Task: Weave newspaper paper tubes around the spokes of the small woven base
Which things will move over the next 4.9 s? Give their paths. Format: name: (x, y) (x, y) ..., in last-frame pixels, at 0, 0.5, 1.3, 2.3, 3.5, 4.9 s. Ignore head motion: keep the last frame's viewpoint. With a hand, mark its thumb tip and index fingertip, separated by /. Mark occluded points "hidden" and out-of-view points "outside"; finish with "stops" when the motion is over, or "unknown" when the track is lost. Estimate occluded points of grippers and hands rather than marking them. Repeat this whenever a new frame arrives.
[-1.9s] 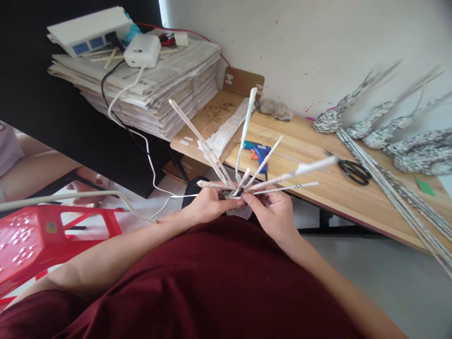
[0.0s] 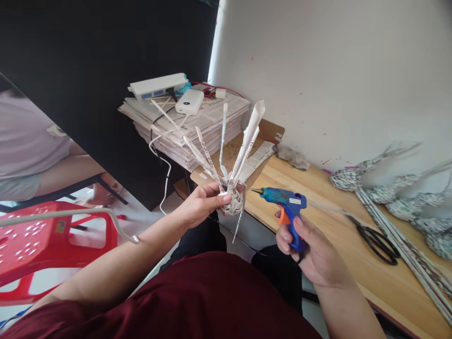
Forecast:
small woven newspaper base with paper tube spokes: (233, 198) (237, 204) (242, 197) (244, 197) (210, 193) (227, 206)
blue hot glue gun: (288, 204) (287, 216) (295, 228) (293, 231) (277, 190) (272, 193)
left hand: (232, 197)/(239, 188) (238, 204)/(246, 194) (247, 208)/(248, 202) (249, 204)/(247, 196) (210, 196)/(213, 187) (232, 211)/(230, 192)
right hand: (293, 217)/(280, 219) (282, 232)/(277, 236) (284, 242)/(280, 226) (289, 243)/(286, 234) (270, 195)/(271, 196) (267, 206)/(269, 209)

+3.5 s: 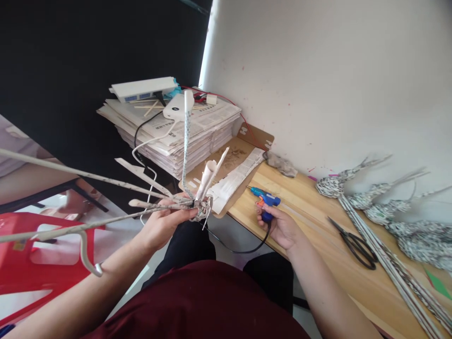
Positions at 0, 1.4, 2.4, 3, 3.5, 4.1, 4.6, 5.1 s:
small woven newspaper base with paper tube spokes: (199, 205) (217, 221) (245, 271) (252, 272) (265, 286) (255, 303) (247, 304) (243, 305)
left hand: (199, 210)/(202, 198) (221, 226)/(220, 204) (253, 273)/(250, 244) (260, 281)/(253, 258) (251, 306)/(258, 278) (256, 287)/(259, 272) (251, 297)/(249, 286) (243, 304)/(244, 288)
right hand: (261, 204)/(261, 205) (257, 216)/(259, 219) (276, 272)/(270, 280) (259, 272)/(253, 251) (273, 270)/(262, 262) (262, 279)/(248, 271) (250, 285)/(246, 268) (249, 289)/(247, 275)

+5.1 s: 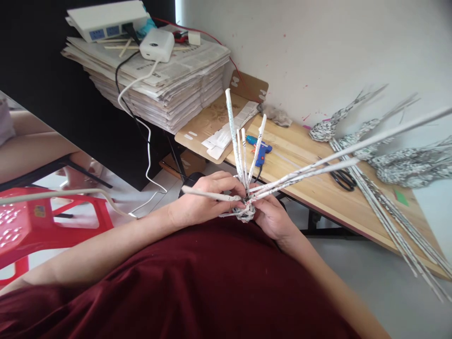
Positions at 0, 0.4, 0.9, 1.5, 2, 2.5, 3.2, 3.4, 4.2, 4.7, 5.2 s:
small woven newspaper base with paper tube spokes: (245, 208) (245, 210) (245, 210) (240, 214) (232, 212) (234, 213) (233, 213) (234, 213) (234, 211) stops
left hand: (245, 205)/(245, 198) (242, 206)/(240, 199) (242, 202)/(239, 198) (247, 198)/(242, 202) (234, 194)/(232, 197) (239, 192)/(234, 193) (234, 188)/(235, 189) (236, 189)/(236, 189) (226, 198)/(225, 198) (231, 197)/(225, 198) (235, 209)/(230, 196)
right hand: (249, 197)/(246, 192) (246, 193)/(242, 196) (247, 193)/(242, 196) (245, 203)/(236, 197) (237, 200)/(231, 195) (240, 198)/(233, 198) (236, 197)/(227, 197) (238, 198)/(229, 196) (241, 199)/(235, 197) (236, 199)/(229, 195) (237, 197)/(234, 192)

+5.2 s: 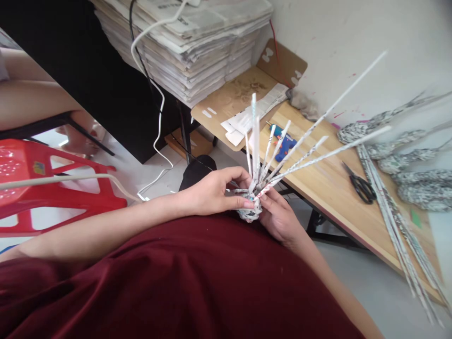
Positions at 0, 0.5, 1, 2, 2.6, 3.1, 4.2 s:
left hand: (256, 207)/(250, 190) (251, 204)/(252, 185) (254, 205)/(251, 193) (255, 209)/(248, 205) (255, 214)/(257, 204) (257, 226)/(253, 207) (257, 218)/(251, 211)
right hand: (258, 193)/(252, 186) (254, 187)/(256, 191) (253, 198)/(255, 193) (262, 199)/(262, 200) (268, 206)/(263, 205) (270, 208)/(268, 211) (264, 210)/(261, 212)

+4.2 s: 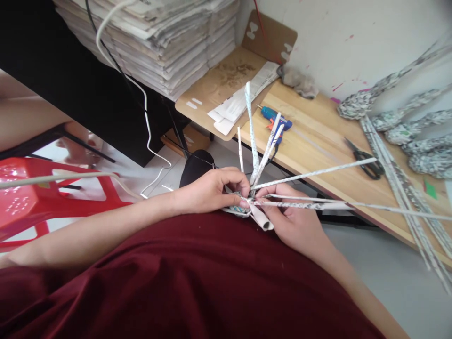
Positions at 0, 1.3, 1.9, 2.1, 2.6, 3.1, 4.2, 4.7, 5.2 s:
small woven newspaper base with paper tube spokes: (243, 203) (245, 204) (247, 204) (248, 206) (249, 207) (249, 206) (242, 201) (240, 194) (245, 200)
left hand: (251, 207)/(245, 200) (251, 195)/(244, 196) (253, 195)/(248, 188) (254, 198)/(249, 196) (258, 207)/(248, 200) (255, 205)/(244, 196) (250, 193)/(243, 188) (253, 184)/(243, 182) (251, 192)/(244, 190)
right hand: (259, 197)/(257, 200) (258, 192)/(256, 191) (259, 199)/(255, 189) (258, 197)/(255, 191) (261, 190)/(266, 189) (259, 208)/(256, 207) (251, 192)/(245, 192) (251, 187)/(247, 180) (267, 173)/(258, 183)

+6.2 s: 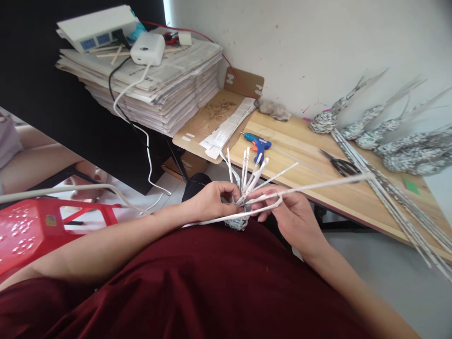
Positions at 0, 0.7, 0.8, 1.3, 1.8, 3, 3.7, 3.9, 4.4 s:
small woven newspaper base with paper tube spokes: (237, 216) (239, 215) (241, 215) (243, 218) (246, 218) (238, 215) (239, 211) (239, 206) (243, 199)
left hand: (244, 211)/(237, 207) (243, 200)/(237, 204) (243, 201)/(238, 205) (250, 211)/(241, 201) (250, 207)/(248, 199) (241, 206)/(240, 206) (236, 207)/(234, 206) (234, 208)/(238, 206) (235, 207)/(241, 204)
right hand: (262, 191)/(249, 201) (269, 157)/(242, 190) (256, 156)/(239, 189) (235, 163)/(232, 191) (223, 157)/(221, 172) (252, 202)/(252, 208) (243, 210)/(245, 204) (244, 207)/(244, 200) (247, 201)/(240, 194)

